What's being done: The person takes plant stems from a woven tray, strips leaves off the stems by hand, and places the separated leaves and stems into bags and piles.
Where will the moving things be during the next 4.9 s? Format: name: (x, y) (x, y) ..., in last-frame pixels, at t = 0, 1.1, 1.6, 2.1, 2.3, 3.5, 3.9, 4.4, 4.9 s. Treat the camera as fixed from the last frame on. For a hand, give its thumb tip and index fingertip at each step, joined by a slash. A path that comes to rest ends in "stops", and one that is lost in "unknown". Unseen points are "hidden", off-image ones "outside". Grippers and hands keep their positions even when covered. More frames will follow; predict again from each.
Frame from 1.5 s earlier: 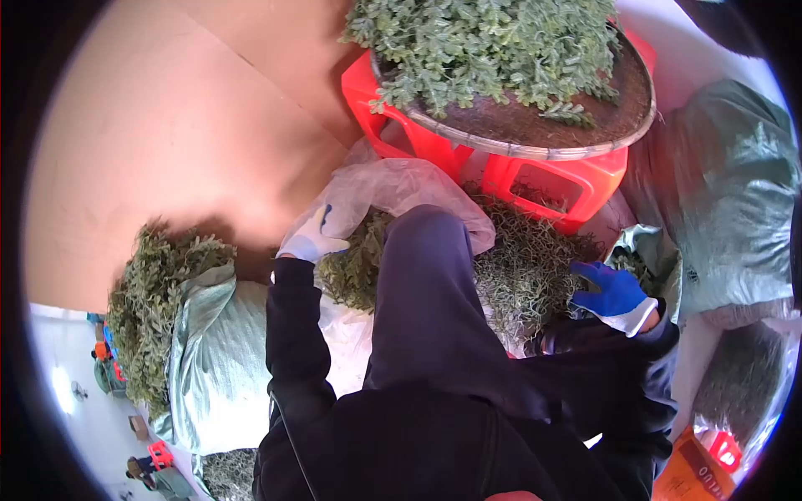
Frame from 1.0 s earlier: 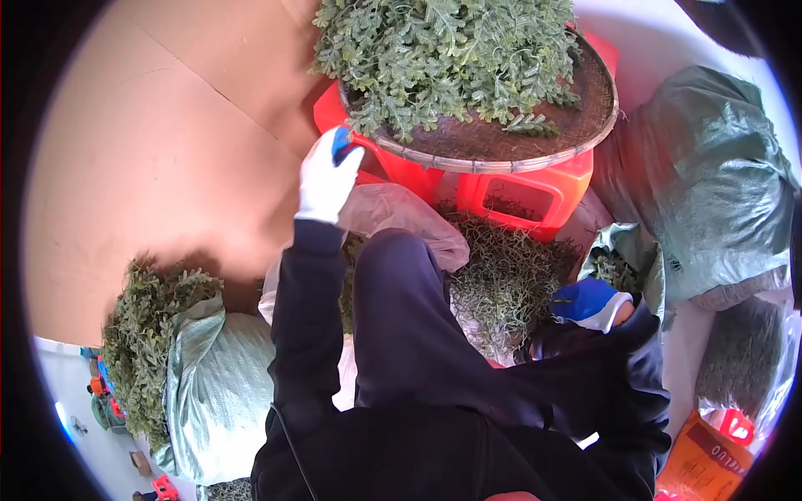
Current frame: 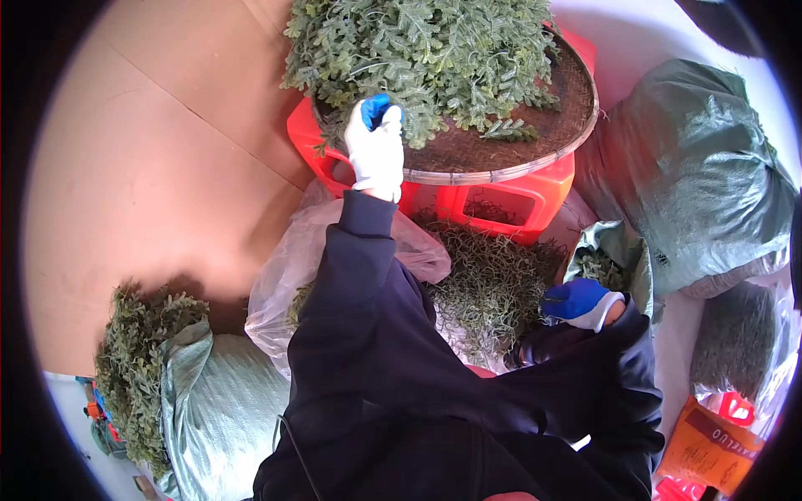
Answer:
bunch of leafy green stems: hidden (405, 94) (413, 88) (584, 244) (568, 248) (528, 271) (523, 273) (524, 277) (535, 280)
left hand: (395, 109)/(386, 98) (373, 101)/(369, 105) (427, 106)/(421, 94) (546, 267)/(572, 215) (550, 239)/(564, 209) (542, 196)/(578, 202) (530, 187)/(564, 196) (542, 214)/(571, 195) (544, 212)/(564, 199)
right hand: (548, 310)/(545, 301) (546, 308)/(547, 298) (550, 299)/(547, 288) (628, 265)/(592, 246) (636, 246)/(622, 242) (620, 302)/(596, 284) (601, 282)/(589, 293) (552, 305)/(552, 270) (550, 296)/(547, 268)

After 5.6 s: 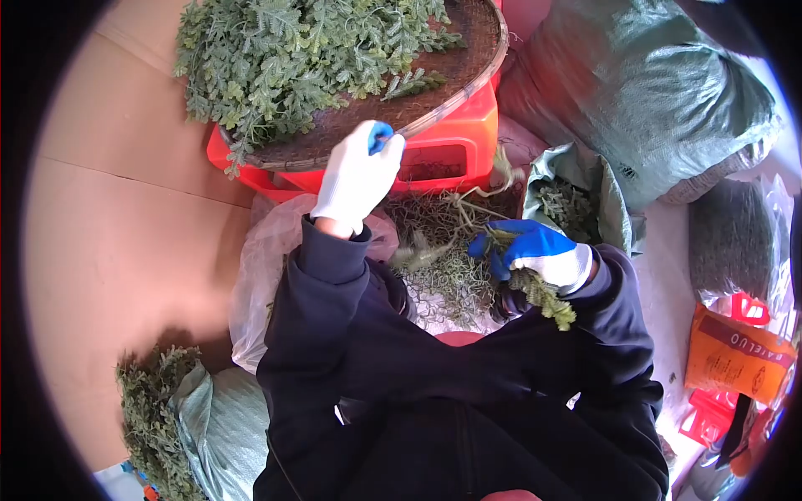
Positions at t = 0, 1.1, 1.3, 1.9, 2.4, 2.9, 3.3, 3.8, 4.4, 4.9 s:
bunch of leafy green stems: (508, 250) (347, 331) hidden hidden hidden hidden (391, 152) (458, 142) (492, 193) (502, 219)
left hand: (395, 138)/(390, 129) (378, 269)/(394, 269) (463, 255)/(467, 241) (489, 229)/(484, 232) (499, 224)/(501, 223) (440, 191)/(461, 195) (354, 149)/(412, 141) (370, 139)/(402, 148) (508, 192)/(516, 172) (533, 233)/(543, 225)
right hand: (503, 265)/(479, 254) (646, 284)/(624, 287) (577, 207)/(560, 187) (217, 290)/(209, 268) (241, 148)/(228, 200) (198, 335)/(188, 334) (406, 141)/(389, 94) (503, 152)/(488, 132) (493, 125)/(486, 122) (501, 135)/(485, 132)

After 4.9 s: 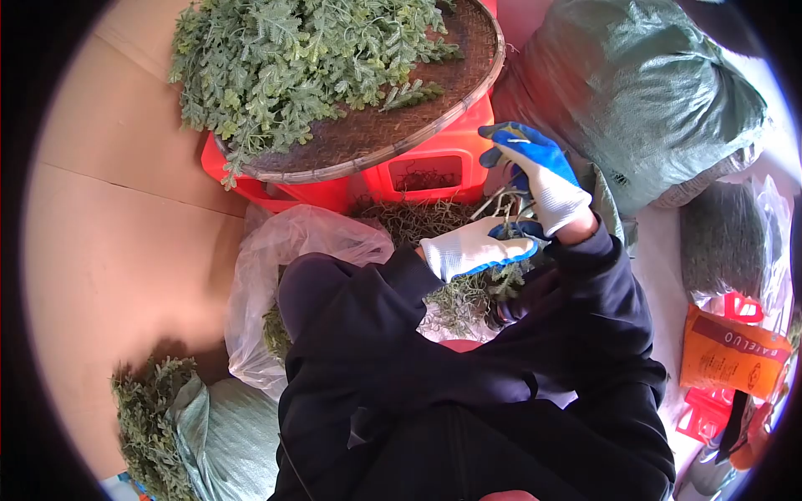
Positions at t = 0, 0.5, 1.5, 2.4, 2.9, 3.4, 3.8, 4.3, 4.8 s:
bunch of leafy green stems: (504, 232) (485, 209) (425, 186) hidden hidden hidden hidden hidden hidden
left hand: (533, 246)/(542, 237) (467, 161)/(508, 164) (365, 134)/(370, 143) (436, 243)/(435, 215) (307, 116)/(288, 103) (248, 152)/(230, 149) (255, 153)/(223, 147) (257, 144)/(254, 156) (332, 131)/(293, 124)
right hand: (503, 150)/(487, 147) (538, 151)/(523, 128) (460, 252)/(461, 246) (576, 222)/(590, 221) (586, 210)/(596, 210) (570, 204)/(580, 206) (553, 206)/(547, 201) (549, 207)/(544, 198) (476, 136)/(470, 113)

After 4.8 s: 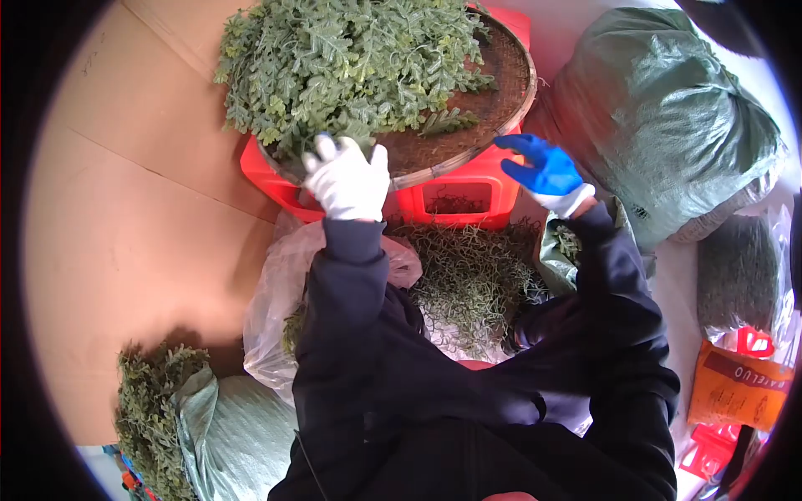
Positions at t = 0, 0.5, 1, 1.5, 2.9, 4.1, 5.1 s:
small green leafy sprig: (447, 121) (447, 121) (442, 115) (340, 127) hidden hidden hidden
bunch of leafy green stems: hidden hidden hidden hidden (334, 137) (450, 218) (457, 213)
left hand: (376, 149)/(341, 139) (428, 150)/(427, 135) (427, 150)/(428, 142) (304, 187)/(315, 180) (383, 142)/(382, 134) (440, 170)/(467, 176) (434, 171)/(464, 176)
right hand: (508, 165)/(503, 143) (500, 235)/(498, 223) (513, 240)/(510, 230) (527, 239)/(520, 229) (514, 242)/(503, 235) (498, 218)/(487, 197) (536, 210)/(513, 204)

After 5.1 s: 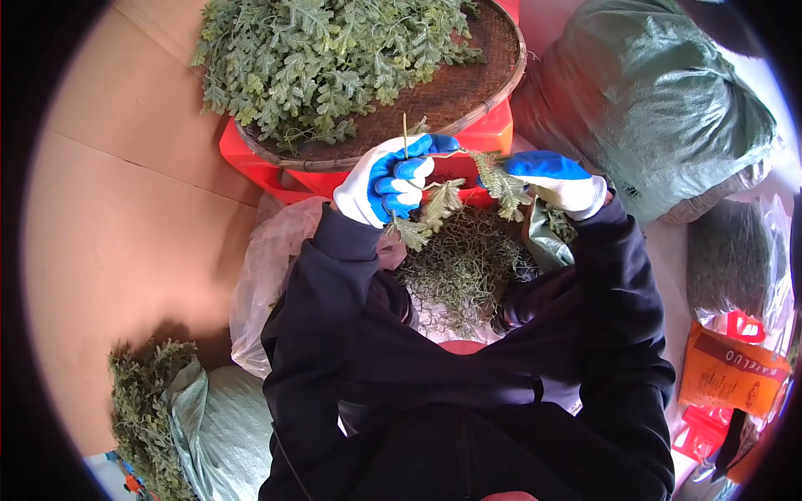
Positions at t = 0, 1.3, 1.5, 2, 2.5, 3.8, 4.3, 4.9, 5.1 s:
bunch of leafy green stems: (445, 185) (444, 216) (370, 170) (380, 156) (416, 158) (434, 199) (449, 190) (433, 173) (385, 149)
left hand: (420, 141)/(452, 146) (420, 160)/(429, 175) (370, 133)/(380, 136) (379, 135)/(394, 146) (423, 147)/(439, 150) (431, 156)/(460, 184) (424, 132)/(456, 170) (419, 130)/(450, 146) (371, 126)/(389, 130)
right hand: (529, 182)/(504, 176) (462, 257)/(460, 270) (528, 313)/(528, 323) (576, 193)/(572, 191) (570, 131)/(553, 125) (495, 156)/(476, 92) (479, 192)/(457, 171) (437, 192)/(425, 185) (444, 228)/(434, 210)

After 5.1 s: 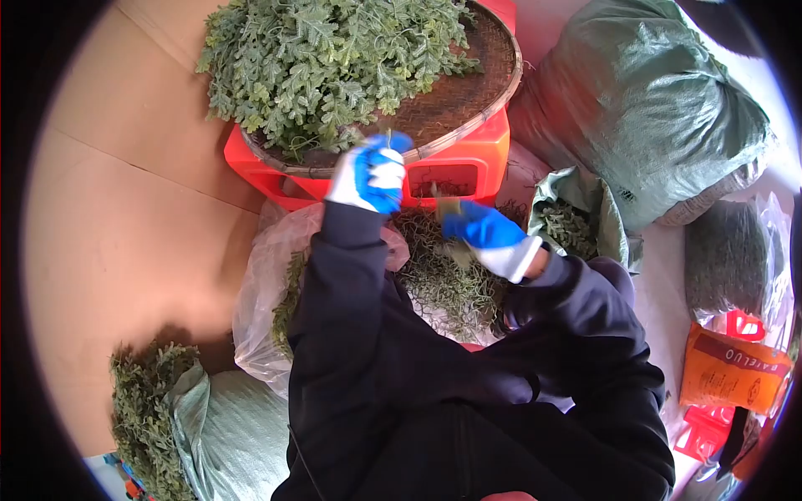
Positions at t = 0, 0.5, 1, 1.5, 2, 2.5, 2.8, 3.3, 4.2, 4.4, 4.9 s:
bunch of long leafy stems: hidden hidden hidden (420, 54) (435, 75) (461, 67) (444, 140) (547, 148) (547, 174) (536, 181) (487, 195)
left hand: (376, 135)/(393, 139) (468, 234)/(459, 211) (466, 226)/(452, 218) (457, 223)/(442, 219) (450, 210)/(438, 208) (398, 117)/(378, 98) (384, 76)/(357, 30) (397, 98)/(393, 81) (412, 120)/(402, 94) (409, 123)/(398, 102) (464, 173)/(479, 151)
right hand: (445, 231)/(436, 215) (562, 210)/(563, 203) (576, 186)/(578, 183) (416, 49)/(421, 14) (442, 44)/(439, 38) (485, 74)/(478, 79) (496, 165)/(492, 166) (609, 142)/(597, 146) (616, 141)/(594, 156) (584, 151)/(579, 165) (537, 141)/(514, 150)

